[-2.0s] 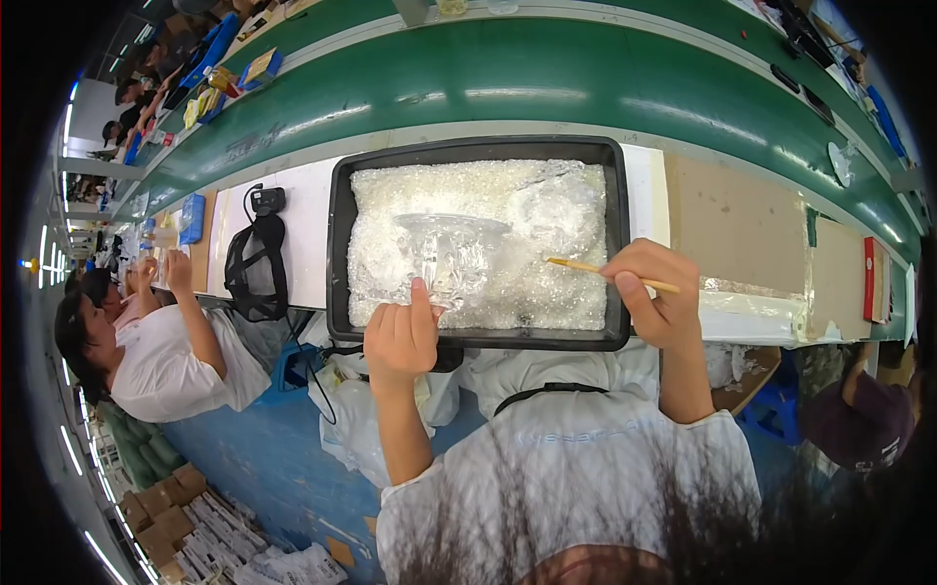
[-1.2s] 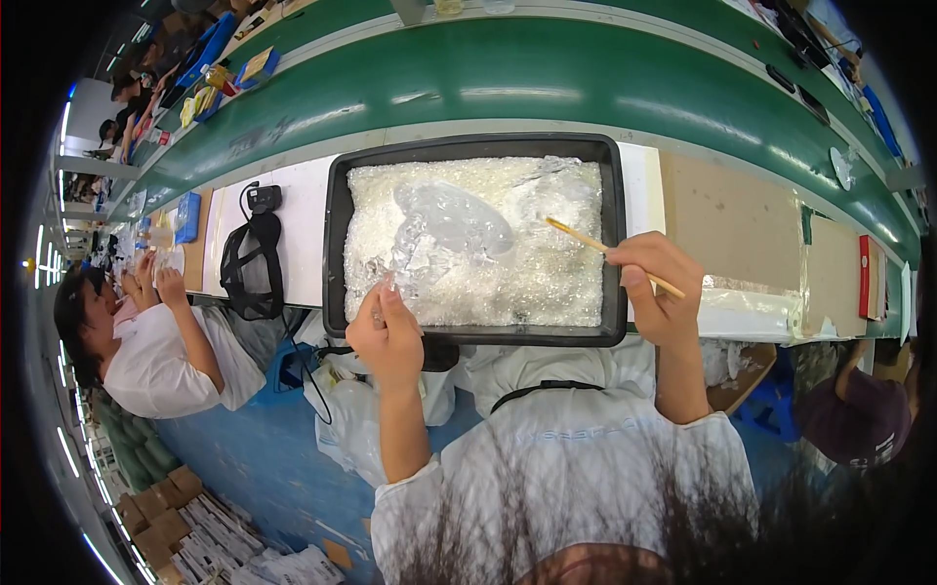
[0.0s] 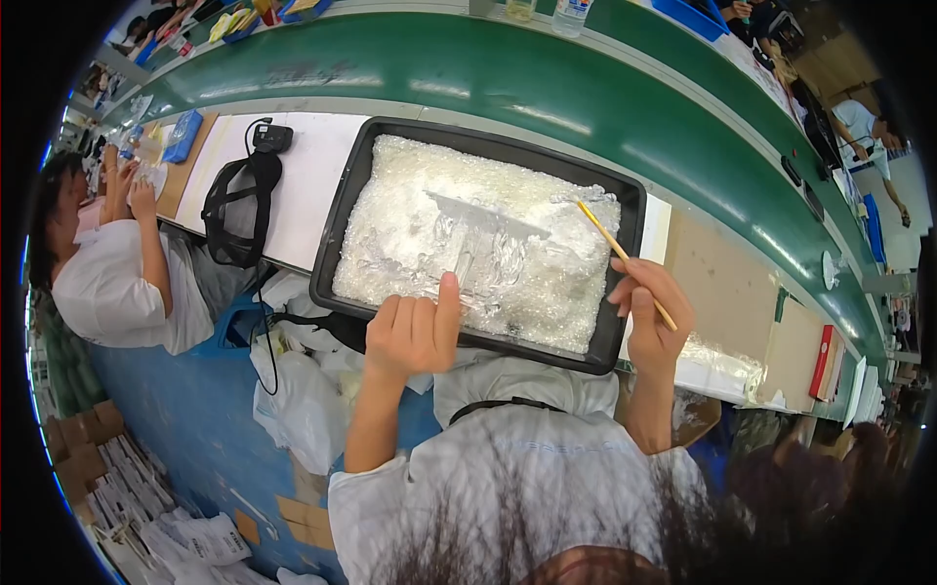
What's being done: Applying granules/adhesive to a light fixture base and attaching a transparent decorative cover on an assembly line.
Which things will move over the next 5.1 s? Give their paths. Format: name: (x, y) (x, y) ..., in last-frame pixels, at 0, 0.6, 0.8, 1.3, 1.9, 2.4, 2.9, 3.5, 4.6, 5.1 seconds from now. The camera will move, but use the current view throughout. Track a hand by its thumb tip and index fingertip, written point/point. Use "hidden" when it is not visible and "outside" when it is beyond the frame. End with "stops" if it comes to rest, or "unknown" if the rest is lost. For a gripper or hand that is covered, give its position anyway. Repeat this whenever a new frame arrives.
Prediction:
wooden-handled brush: (627, 262) (559, 222) (562, 221) (567, 261) (589, 279) (592, 278) (636, 229) (578, 276) hidden hidden
clear figurine on round white base: (479, 246) (499, 244) (516, 236) (497, 238) (492, 257) (496, 260) (509, 236) (506, 229) (503, 224) (523, 232)
left hand: (446, 296)/(440, 270) (444, 298)/(423, 254) (462, 305)/(446, 243) (475, 286)/(459, 254) (462, 284)/(431, 236) (454, 289)/(428, 237) (475, 285)/(439, 227) (471, 278)/(432, 225) (478, 276)/(437, 235) (470, 280)/(459, 219)
right hand: (638, 286)/(624, 265) (569, 256)/(559, 228) (566, 256)/(561, 228) (585, 307)/(567, 275) (617, 291)/(606, 273) (618, 287)/(617, 262) (614, 282)/(609, 258) (615, 307)/(622, 280) (616, 312)/(602, 325) (636, 268)/(629, 273)

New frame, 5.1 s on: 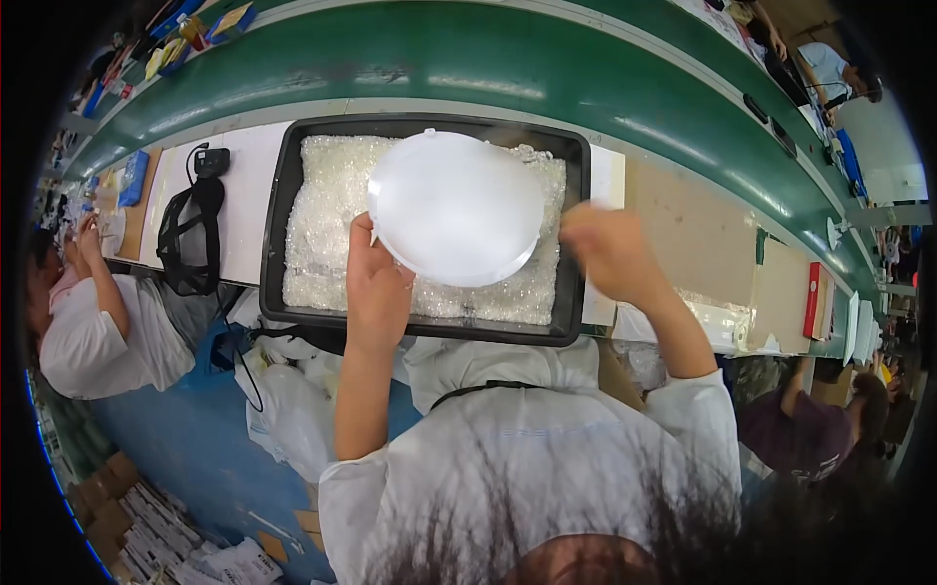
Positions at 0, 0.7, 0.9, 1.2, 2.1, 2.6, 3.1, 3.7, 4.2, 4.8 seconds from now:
wooden-handled brush: hidden (567, 202) (569, 196) hidden hidden (511, 128) (556, 127) (548, 165) (741, 203) (564, 177)
clear figurine on round white base: (454, 209) (463, 239) (470, 234) (475, 231) (494, 224) (503, 224) (497, 215) (497, 206) (482, 197) (469, 217)
left hand: (406, 268)/(386, 208) (387, 238)/(419, 194) (395, 232)/(424, 187) (403, 219)/(438, 177) (417, 205)/(453, 168) (425, 221)/(446, 184) (418, 217)/(430, 183) (414, 217)/(423, 180) (399, 206)/(410, 176) (381, 196)/(424, 166)
right hand: (582, 226)/(576, 233) (583, 163)/(615, 180) (589, 147)/(610, 164) (576, 123)/(602, 142) (541, 69)/(564, 84) (522, 89)/(553, 99) (558, 100)/(586, 122) (583, 117)/(610, 141) (616, 176)/(624, 186) (580, 147)/(612, 169)

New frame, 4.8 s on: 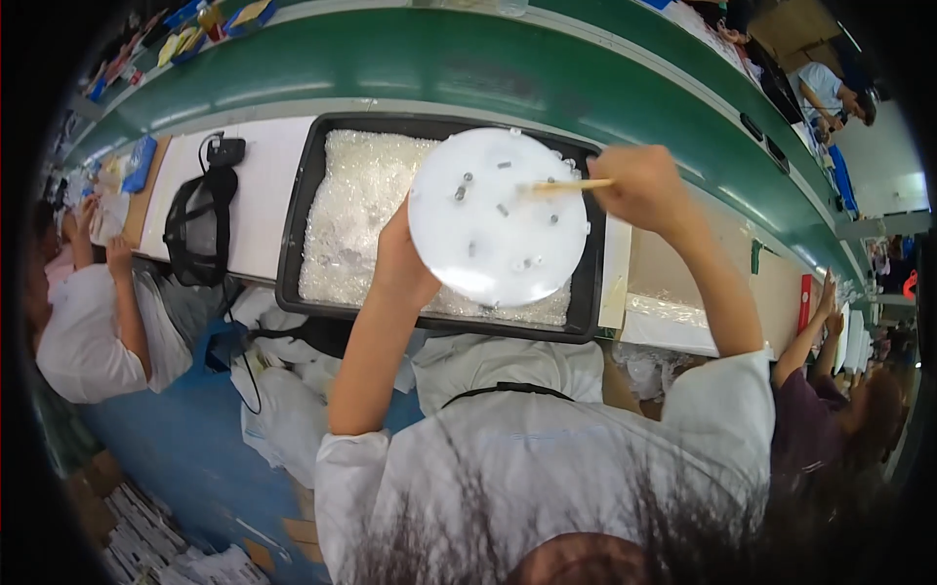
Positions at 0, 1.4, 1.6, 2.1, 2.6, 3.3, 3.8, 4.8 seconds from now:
wooden-handled brush: (586, 184) hidden (787, 211) (548, 210) (624, 173) (662, 176) (667, 164) (668, 179)
clear figurine on round white base: (498, 218) (499, 181) (476, 172) (482, 174) (534, 204) (553, 201) (553, 203) (541, 171)
left hand: (414, 193)/(454, 167) (435, 212)/(415, 178) (432, 219)/(398, 193) (442, 222)/(375, 190) (482, 246)/(423, 190) (422, 236)/(452, 188) (394, 228)/(458, 169) (435, 211)/(440, 176)
right hand: (601, 158)/(630, 178) (655, 183)/(661, 201) (632, 210)/(633, 225) (610, 210)/(615, 228) (559, 234)/(580, 211) (602, 197)/(587, 163) (604, 186)/(586, 164) (589, 178)/(584, 181)

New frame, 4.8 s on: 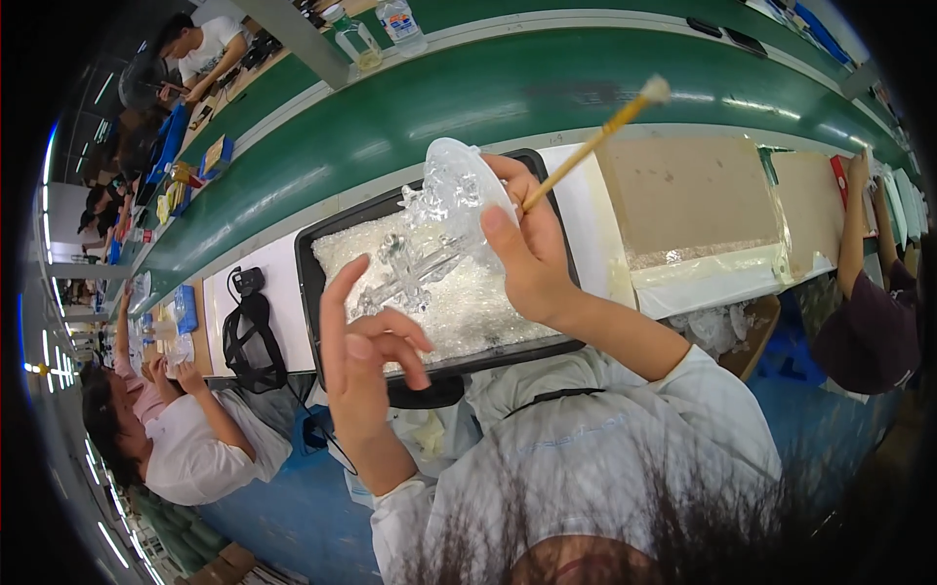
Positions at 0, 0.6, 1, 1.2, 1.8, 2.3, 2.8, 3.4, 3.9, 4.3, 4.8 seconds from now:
wooden-handled brush: (574, 161) (564, 228) (559, 245) (554, 243) (554, 289) (569, 260) (513, 219) (478, 223) (494, 230) (482, 220) (461, 198)
clear figurine on round white base: (439, 227) (349, 221) (357, 246) (374, 256) (389, 267) (397, 279) (392, 277) (393, 280) (397, 284) (397, 286) (401, 291)
left hand: (350, 315)/(366, 270) (341, 318)/(337, 298) (346, 343)/(327, 322) (354, 354)/(335, 327) (363, 355)/(340, 324) (368, 347)/(362, 331) (362, 350)/(374, 332) (360, 358)/(371, 339) (356, 352)/(355, 334) (350, 345)/(337, 320) (345, 349)/(334, 320)
right hand: (484, 210)/(490, 210) (512, 256)/(535, 258) (536, 261)/(564, 273) (551, 254)/(575, 272) (591, 254)/(594, 245) (602, 244)/(604, 233) (564, 204)/(563, 182) (491, 228)/(487, 215) (505, 229)/(508, 217) (506, 221)/(510, 196) (485, 207)/(486, 186)

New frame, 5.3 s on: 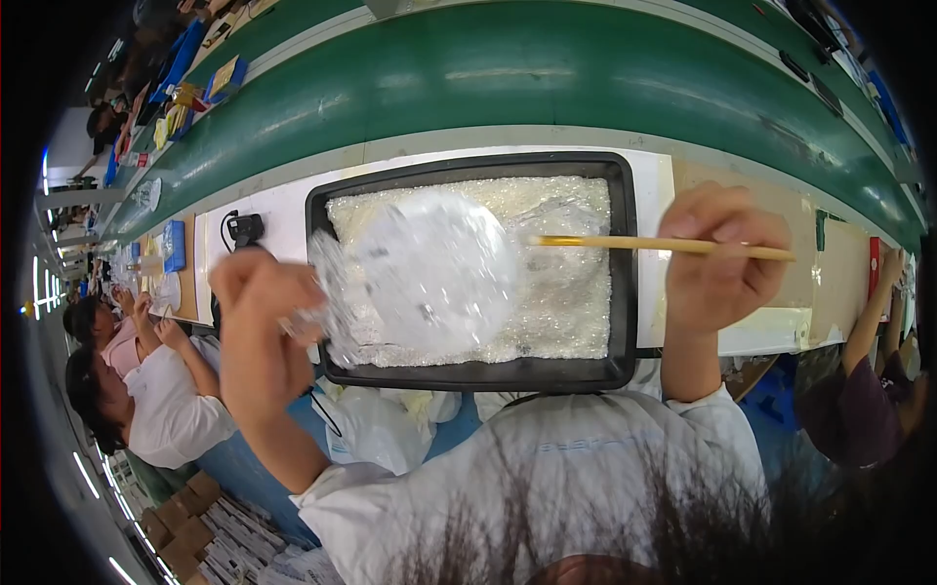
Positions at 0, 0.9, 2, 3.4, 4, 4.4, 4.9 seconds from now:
wooden-handled brush: (659, 244) (686, 317) (678, 324) (691, 335) stops
clear figurine on round white base: (422, 278) (754, 139) stops
clear figurine on round white base: (562, 234) (562, 234) (509, 286) (484, 251) (482, 245) (473, 254) (465, 266)
left hand: (311, 317)/(309, 290) (498, 37)/(501, 9) (471, 348)/(464, 274) (388, 287)/(464, 294) (392, 286)/(461, 291) (419, 309)/(452, 296) (450, 329)/(435, 307)
right hand: (710, 251)/(709, 223) (711, 311)/(694, 304) (699, 310)/(684, 312) (725, 323)/(706, 320) stops

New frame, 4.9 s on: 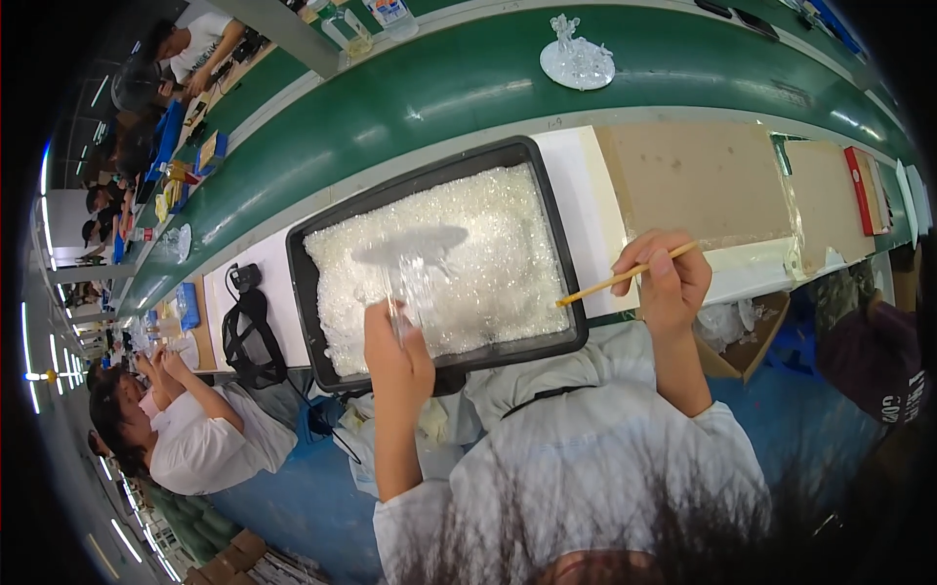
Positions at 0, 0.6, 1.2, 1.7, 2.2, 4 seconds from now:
wooden-handled brush: (627, 275) (623, 276) (525, 257) (486, 253) (499, 211) hidden
clear figurine on round white base: (411, 263) (407, 265) (382, 278) (395, 262) (414, 258) (418, 279)
left hand: (411, 321)/(400, 307) (395, 332)/(380, 297) (423, 342)/(383, 315) (446, 335)/(389, 311) (428, 322)/(393, 291) (333, 310)/(361, 256)
right hand: (660, 253)/(641, 257) (656, 254)/(640, 259) (582, 266)/(556, 239) (561, 242)/(543, 225) (552, 229)/(535, 212) (557, 175)/(548, 169)

